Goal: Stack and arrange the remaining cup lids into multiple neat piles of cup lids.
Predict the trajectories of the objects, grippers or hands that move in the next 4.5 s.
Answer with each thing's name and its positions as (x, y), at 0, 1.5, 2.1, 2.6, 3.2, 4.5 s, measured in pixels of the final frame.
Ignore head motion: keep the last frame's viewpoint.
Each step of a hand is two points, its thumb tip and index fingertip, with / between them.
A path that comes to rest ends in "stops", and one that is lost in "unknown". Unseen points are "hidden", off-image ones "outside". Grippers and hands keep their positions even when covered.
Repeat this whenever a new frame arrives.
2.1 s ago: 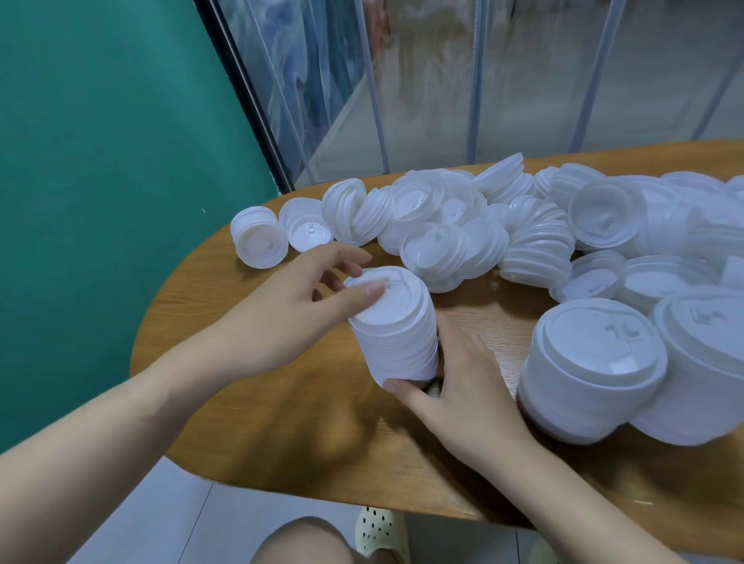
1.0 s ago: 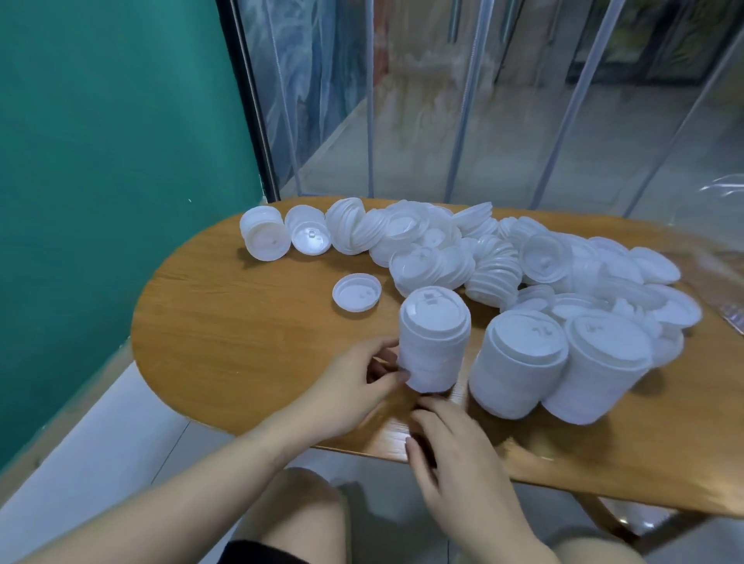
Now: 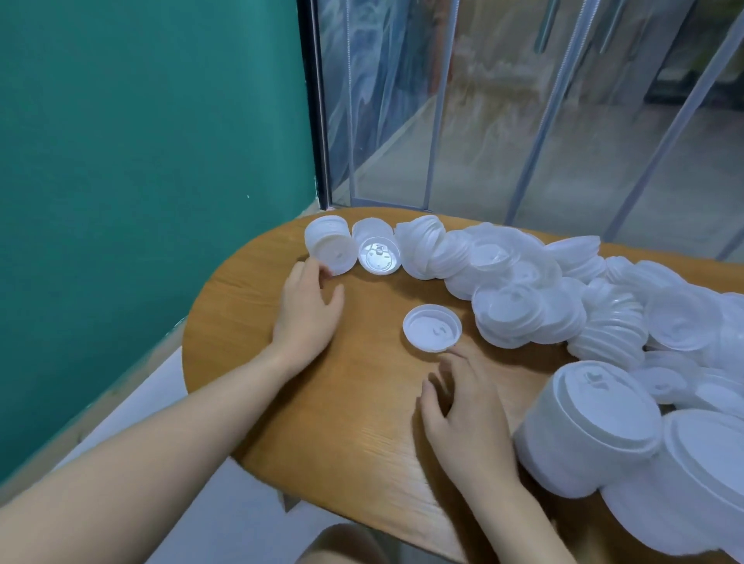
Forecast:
white plastic cup lid: (335, 254) (414, 338) (392, 369) (392, 370) (396, 368) hidden
white plastic cup lid: hidden (332, 266) (332, 266) (333, 262) (345, 321) (393, 355)
left hand: (339, 288)/(331, 279) (377, 333)/(370, 330) (346, 286)/(315, 252) (350, 274)/(321, 247) (356, 352)/(344, 295) (399, 381)/(402, 332)
right hand: (425, 384)/(433, 361) (394, 336)/(411, 327) (378, 393)/(399, 354) (378, 393)/(397, 353) (381, 391)/(401, 351) (374, 386)/(401, 347)

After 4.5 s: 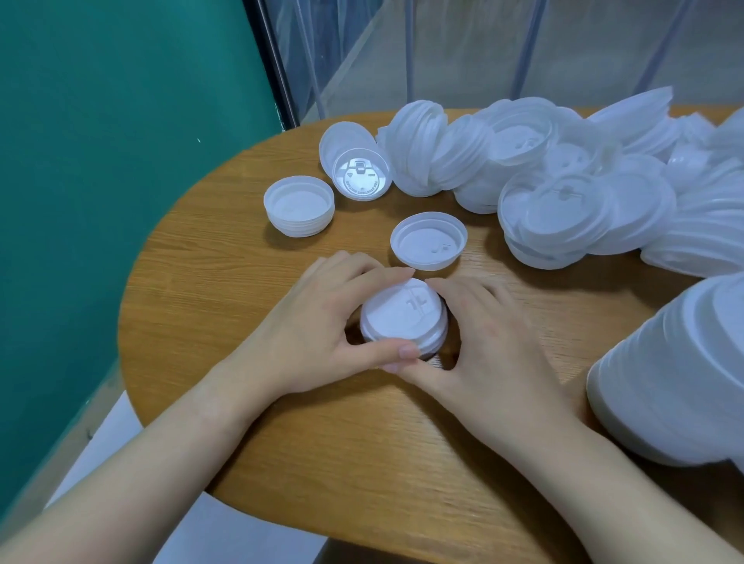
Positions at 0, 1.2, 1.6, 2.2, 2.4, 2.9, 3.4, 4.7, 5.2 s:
white plastic cup lid: (299, 200) (299, 200) (293, 196) (285, 190) (274, 183) (314, 257) (367, 253) (407, 306) (408, 307)
left hand: (415, 342)/(409, 273) (333, 208)/(278, 187) (324, 203)/(272, 184) (321, 201)/(259, 178) (311, 195)/(249, 170) (340, 248)/(294, 206) (394, 280)/(365, 202) (421, 342)/(412, 274) (385, 272)/(370, 248)

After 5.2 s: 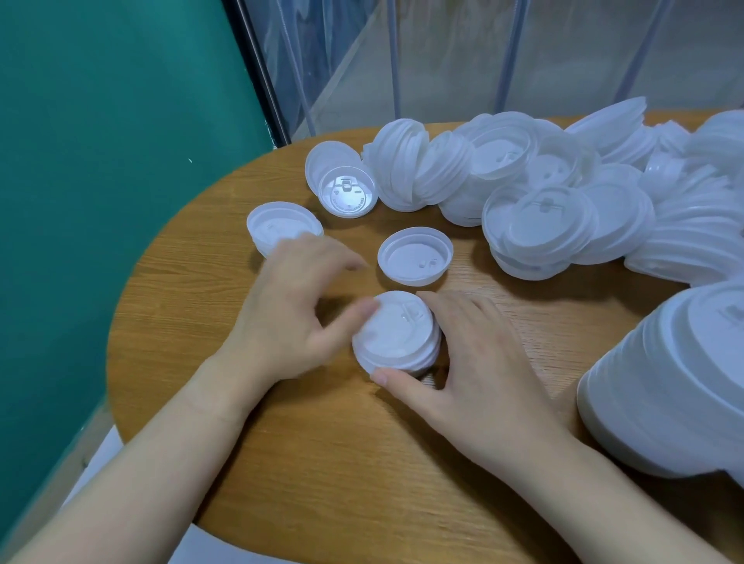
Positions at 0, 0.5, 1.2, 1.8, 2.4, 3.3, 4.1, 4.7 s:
white plastic cup lid: (284, 223) (284, 223) (273, 221) (301, 237) (337, 247) (382, 317) (384, 330) (385, 330)
left hand: (372, 291)/(357, 267) (317, 243)/(241, 200) (305, 254)/(254, 205) (322, 260)/(264, 213) (344, 268)/(343, 238) (367, 279)/(387, 280) (332, 245)/(250, 204) (322, 240)/(279, 216)
right hand: (378, 374)/(400, 307) (377, 374)/(401, 302) (379, 373)/(402, 301) (378, 373)/(401, 304) (377, 375)/(400, 303) (373, 380)/(408, 286) (372, 370)/(396, 304) (372, 372)/(396, 306)

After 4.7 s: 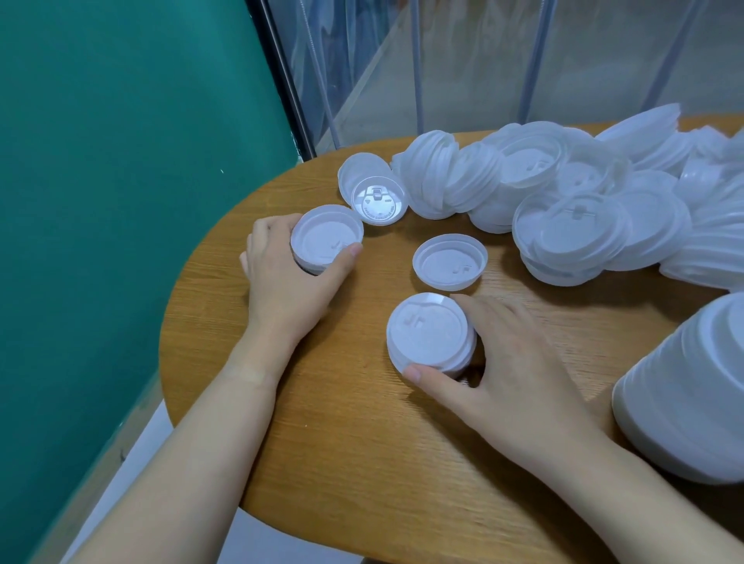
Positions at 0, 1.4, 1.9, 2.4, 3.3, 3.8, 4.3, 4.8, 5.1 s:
white plastic cup lid: (327, 235) (375, 290) (420, 314) (427, 320) (429, 320) (424, 324) (426, 322) (432, 322) (439, 325)
white plastic cup lid: hidden (329, 249) (329, 249) (329, 249) (329, 249) (329, 249) (330, 252) (402, 254) (399, 267)
left hand: (357, 246)/(315, 223) (396, 329)/(389, 254) (440, 363)/(437, 276) (439, 353)/(447, 282) (395, 293)/(405, 260) (351, 253)/(295, 211) (349, 246)/(320, 221) (411, 282)/(379, 195) (412, 303)/(370, 230)
right hand: (409, 371)/(429, 309) (411, 364)/(438, 302) (403, 369)/(432, 300) (403, 382)/(434, 304) (409, 379)/(447, 279) (411, 365)/(432, 297) (410, 373)/(445, 280) (408, 369)/(440, 292) (409, 368)/(435, 301)

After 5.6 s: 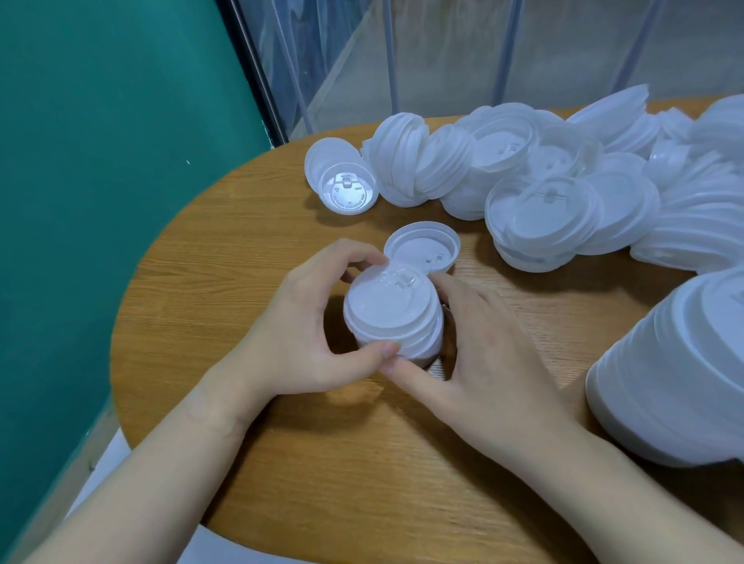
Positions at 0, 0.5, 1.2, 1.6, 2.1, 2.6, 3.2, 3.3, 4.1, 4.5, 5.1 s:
white plastic cup lid: (389, 299) (397, 309) (408, 308) (408, 306) (414, 323) hidden hidden hidden hidden hidden hidden
white plastic cup lid: (423, 247) (423, 247) (426, 247) (365, 225) (381, 276) (394, 306) (401, 316) (402, 316) (408, 314) stops
left hand: (397, 333)/(385, 262) (406, 349)/(405, 269) (393, 290)/(402, 268) (337, 229)/(342, 234) (342, 244)/(366, 260) (357, 282)/(346, 311) (398, 343)/(408, 278) (396, 326)/(405, 281) (397, 281)/(408, 283) (397, 276)/(411, 286) (379, 210)/(327, 169)
right hand: (376, 356)/(408, 287) (377, 372)/(403, 289) (376, 365)/(405, 278) (379, 363)/(406, 294) (376, 367)/(406, 300) (374, 379)/(405, 294) (378, 386)/(404, 297) (379, 390)/(404, 300) (379, 382)/(411, 276) (381, 359)/(404, 294) (380, 375)/(413, 297)

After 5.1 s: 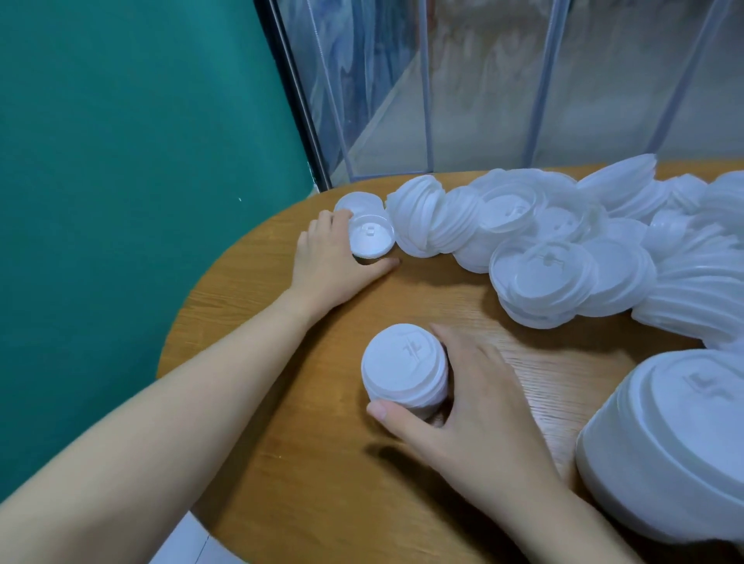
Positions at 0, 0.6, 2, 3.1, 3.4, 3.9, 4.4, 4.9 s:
white plastic cup lid: (371, 237) (335, 290) (399, 360) (399, 356) (395, 357) (398, 356) hidden hidden
white plastic cup lid: hidden hidden (308, 334) (308, 334) (315, 326) (310, 319) (380, 343) (396, 354)
left hand: (396, 259)/(352, 220) (362, 302)/(324, 249) (435, 397)/(378, 329) (366, 339)/(278, 291) (356, 317)/(283, 281) (322, 299)/(319, 281) (422, 383)/(351, 323) (432, 398)/(389, 328)
right hand: (372, 416)/(411, 347) (376, 412)/(409, 354) (383, 414)/(404, 347) (378, 407)/(408, 335) (374, 412)/(402, 337) (376, 408)/(404, 338) (382, 403)/(404, 346) (376, 407)/(404, 335)

